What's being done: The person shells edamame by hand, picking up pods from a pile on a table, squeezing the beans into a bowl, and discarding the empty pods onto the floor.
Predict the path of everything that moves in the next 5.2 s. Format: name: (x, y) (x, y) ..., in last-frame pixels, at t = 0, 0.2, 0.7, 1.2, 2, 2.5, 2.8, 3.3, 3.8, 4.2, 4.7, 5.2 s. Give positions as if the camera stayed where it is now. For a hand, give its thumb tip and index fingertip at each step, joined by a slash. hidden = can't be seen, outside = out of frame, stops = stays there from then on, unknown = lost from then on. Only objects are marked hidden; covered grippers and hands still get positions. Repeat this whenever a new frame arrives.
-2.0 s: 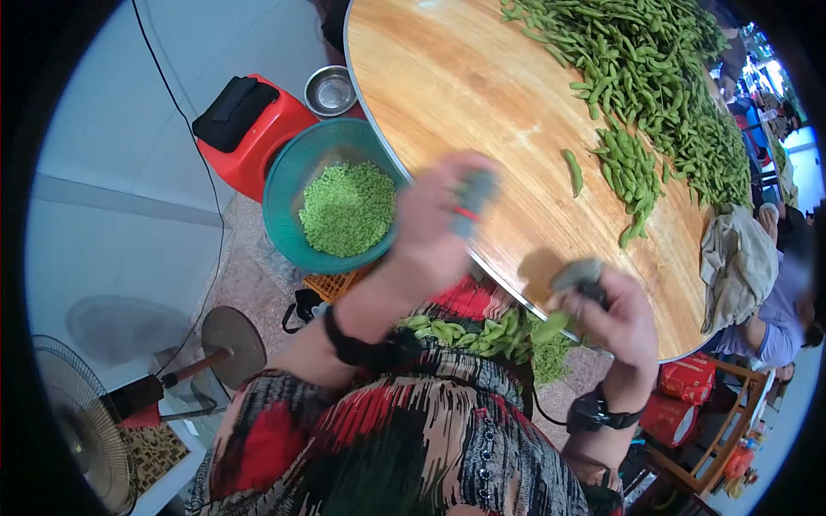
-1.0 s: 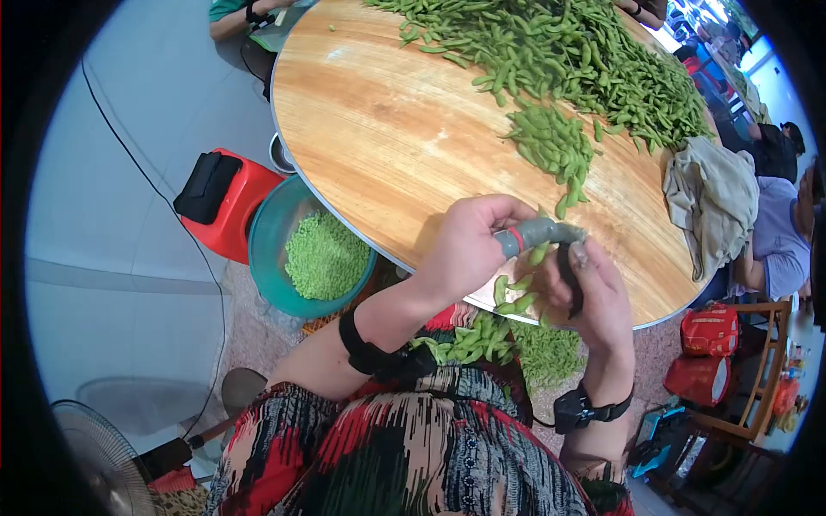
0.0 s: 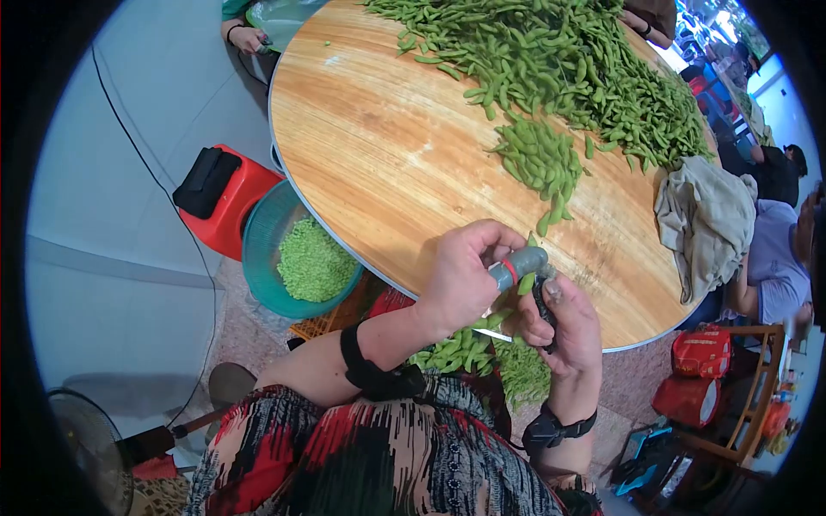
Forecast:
green edamame pod: (527, 283) (524, 281) (528, 277) (533, 247) hidden hidden hidden hidden hidden hidden hidden hidden
green edamame pod: (543, 223) (543, 223) (543, 223) (543, 223) (543, 223) (545, 220) (526, 237) (523, 256) (529, 253) hidden hidden hidden
green edamame pod: hidden hidden hidden hidden hidden hidden hidden hidden (562, 209) (562, 203) (578, 241) (533, 286)
left hand: (525, 262)/(524, 256) (526, 259)/(521, 254) (527, 240)/(543, 260) (545, 256)/(544, 243) (515, 229)/(539, 218) (503, 219)/(518, 214) (506, 233)/(520, 221) (519, 245)/(528, 241) (536, 272)/(533, 257) (502, 245)/(506, 238) (529, 276)/(541, 259) (525, 266)/(522, 261)
right hand: (555, 276)/(532, 294) (552, 279)/(528, 289) (542, 285)/(524, 281) (552, 261)/(542, 267) (518, 242)/(525, 247) (542, 240)/(557, 249) (535, 244)/(543, 243) (546, 261)/(525, 291) (539, 268)/(527, 273) (555, 226)/(551, 234) (575, 253)/(582, 252) (549, 295)/(532, 321)

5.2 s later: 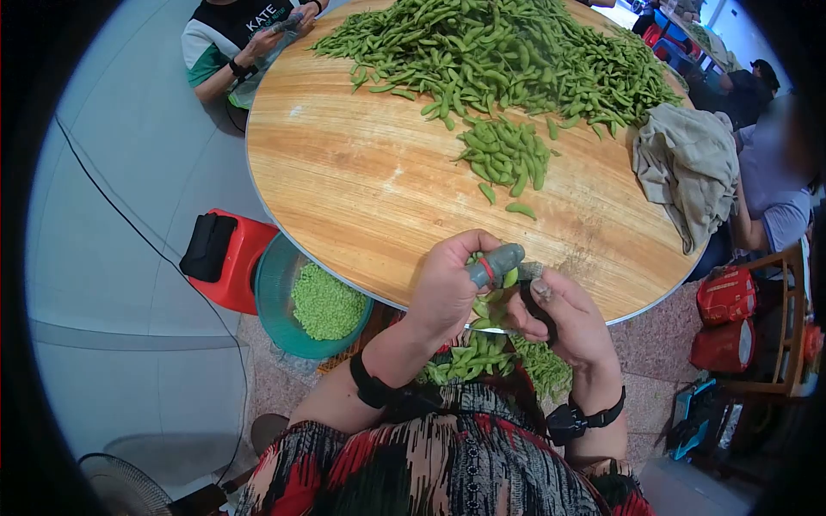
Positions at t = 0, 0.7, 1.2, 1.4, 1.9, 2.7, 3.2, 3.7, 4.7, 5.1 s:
green edamame pod: (510, 276) (502, 247) hidden hidden hidden hidden hidden hidden hidden hidden
green edamame pod: (487, 192) (487, 192) (480, 189) (481, 244) hidden hidden hidden hidden hidden hidden
green edamame pod: (520, 209) (520, 209) (520, 209) (520, 209) (517, 208) (515, 257) (505, 239) hidden hidden hidden
handful of shelled beans: (482, 258) (483, 256) (476, 259) (473, 261) (467, 264) (477, 242) hidden hidden hidden hidden
left hand: (505, 259)/(501, 256) (522, 268)/(517, 253) (454, 234)/(465, 211) (464, 237)/(477, 214) (497, 274)/(504, 249) (507, 247)/(511, 238) (517, 261)/(521, 248) (490, 245)/(497, 220) (521, 289)/(537, 278) (464, 232)/(475, 223)
right hand: (534, 281)/(523, 309) (522, 266)/(516, 277) (493, 201)/(499, 193) (500, 237)/(507, 231) (530, 224)/(543, 215) (536, 260)/(525, 289) (524, 262)/(516, 271) (531, 205)/(534, 207) (550, 268)/(544, 253) (518, 241)/(530, 230)

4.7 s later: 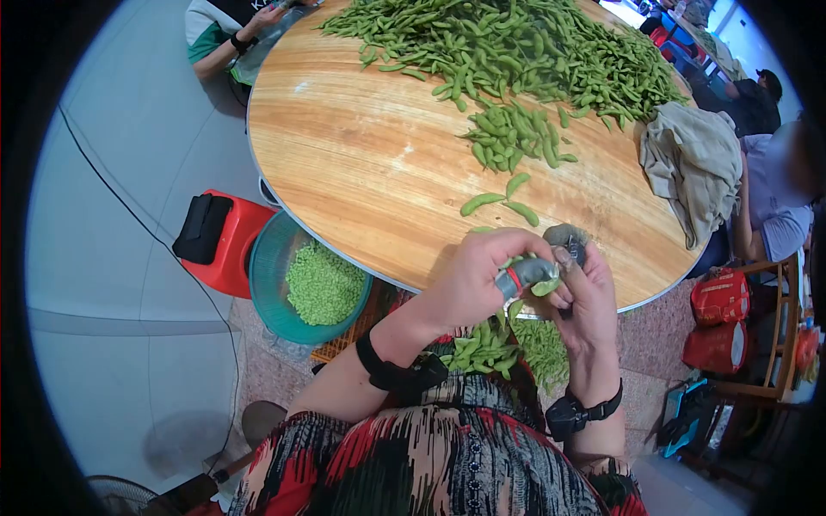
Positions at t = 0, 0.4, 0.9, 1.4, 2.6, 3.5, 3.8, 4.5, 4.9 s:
green edamame pod: (521, 212) (517, 209) (509, 238) (510, 247) hidden hidden hidden hidden hidden
green edamame pod: (483, 231) (483, 231) (483, 231) (483, 231) (483, 231) (489, 219) (515, 243) hidden hidden
left hand: (538, 271)/(555, 260) (480, 210)/(492, 202) (505, 235)/(513, 214) (512, 226)/(516, 229) (526, 258)/(545, 214) (454, 220)/(462, 193) (495, 238)/(512, 208) (495, 226)/(503, 226) (505, 241)/(512, 239)
right hand: (566, 250)/(560, 235) (532, 223)/(543, 214) (533, 240)/(522, 256) (533, 248)/(519, 255) (547, 224)/(541, 209) (493, 228)/(503, 216) (519, 234)/(508, 239) (530, 237)/(509, 250) (523, 249)/(504, 254)

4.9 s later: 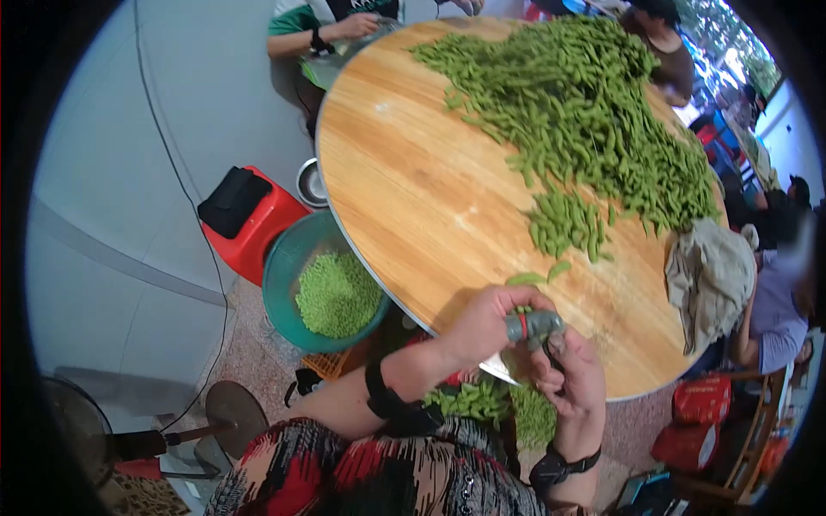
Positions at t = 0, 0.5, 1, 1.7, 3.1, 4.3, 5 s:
long green edamame pod: (524, 279) (524, 279) (524, 279) (524, 279) (562, 333) (566, 299) hidden
left hand: (546, 325)/(552, 325) (543, 321)/(544, 308) (544, 335)/(558, 299) (398, 252)/(408, 234) (567, 321)/(567, 316) (560, 301)/(572, 295) (549, 286)/(569, 291)
right hand: (557, 334)/(540, 335) (549, 322)/(546, 319) (560, 314)/(556, 299) (572, 332)/(579, 326) (576, 336)/(563, 346) (564, 325)/(575, 335) (562, 310)/(560, 315)

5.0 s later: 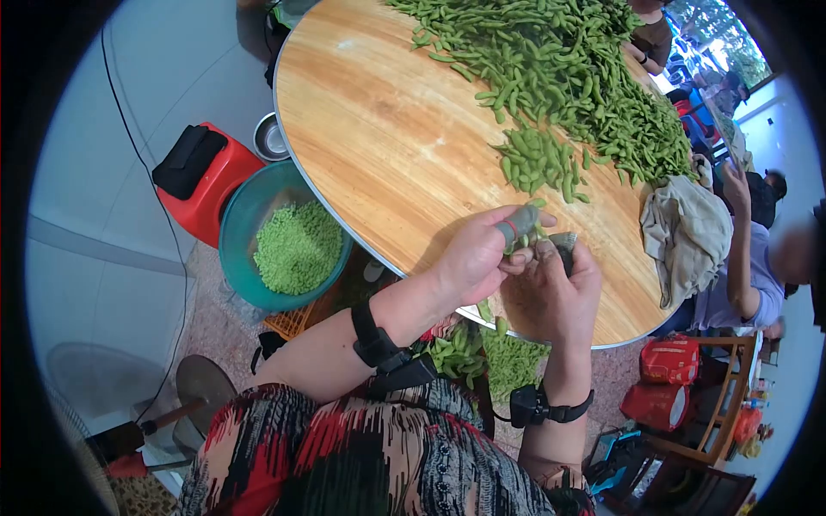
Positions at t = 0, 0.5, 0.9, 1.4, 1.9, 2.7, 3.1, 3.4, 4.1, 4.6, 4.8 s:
green edamame pod: (537, 203) (537, 203) (537, 203) (537, 203) (534, 277) (530, 283) (539, 260) hidden hidden hidden hidden
green edamame pod: hidden hidden hidden hidden hidden hidden hidden hidden (553, 215) (556, 232) (553, 245)
handful of shelled beans: (519, 243) (508, 230) (508, 222) hidden hidden hidden (512, 261) (511, 255) (509, 241) (508, 241) hidden
left hand: (528, 217)/(549, 224) (508, 193)/(531, 197) (502, 196)/(524, 198) (516, 239)/(534, 225) (526, 259)/(540, 243) (546, 267)/(543, 281) (540, 272)/(541, 257) (531, 259)/(545, 252) (526, 256)/(531, 242) (532, 258)/(535, 216) (541, 293)/(569, 269)
right hand: (542, 245)/(540, 252) (514, 292)/(514, 297) (515, 243)/(525, 256) (548, 211)/(555, 205) (548, 276)/(531, 282) (544, 284)/(527, 287) (552, 268)/(538, 269) (589, 198)/(595, 194) (552, 288)/(550, 278) (562, 246)/(567, 247) (566, 270)/(566, 275)

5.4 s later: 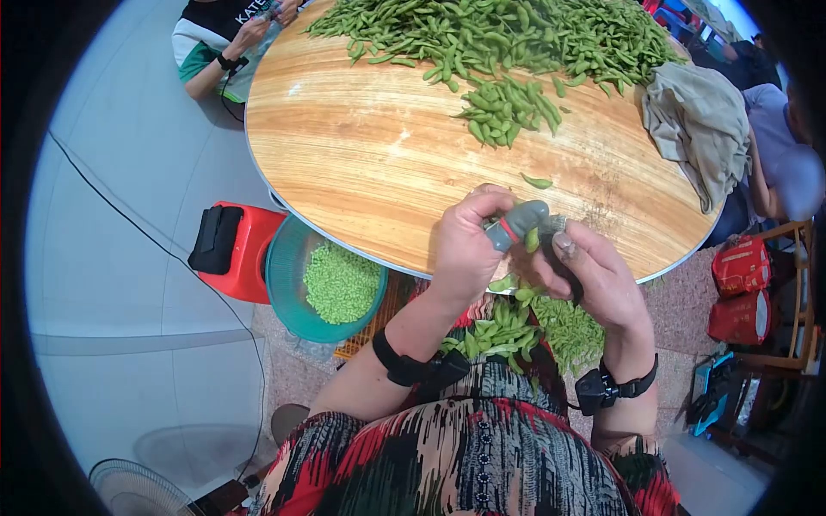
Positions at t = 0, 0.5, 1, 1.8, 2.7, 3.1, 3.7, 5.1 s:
green edamame pod: (532, 240) (532, 247) (525, 209) (536, 222) (536, 237) (537, 243) hidden hidden
handful of shelled beans: hidden hidden (499, 213) (514, 237) (512, 224) hidden hidden (493, 216)
left hand: (523, 217)/(523, 212) (523, 229)/(529, 228) (524, 218)/(529, 192) (539, 233)/(538, 203) (532, 234)/(530, 212) (534, 235)/(537, 222) (513, 211)/(517, 187) (517, 220)/(520, 206)
right hand: (558, 239)/(547, 269) (545, 238)/(523, 241) (551, 221)/(545, 233) (549, 200)/(546, 189) (551, 203)/(552, 205) (557, 212)/(556, 217) (533, 195)/(535, 199) (557, 143)/(558, 161)

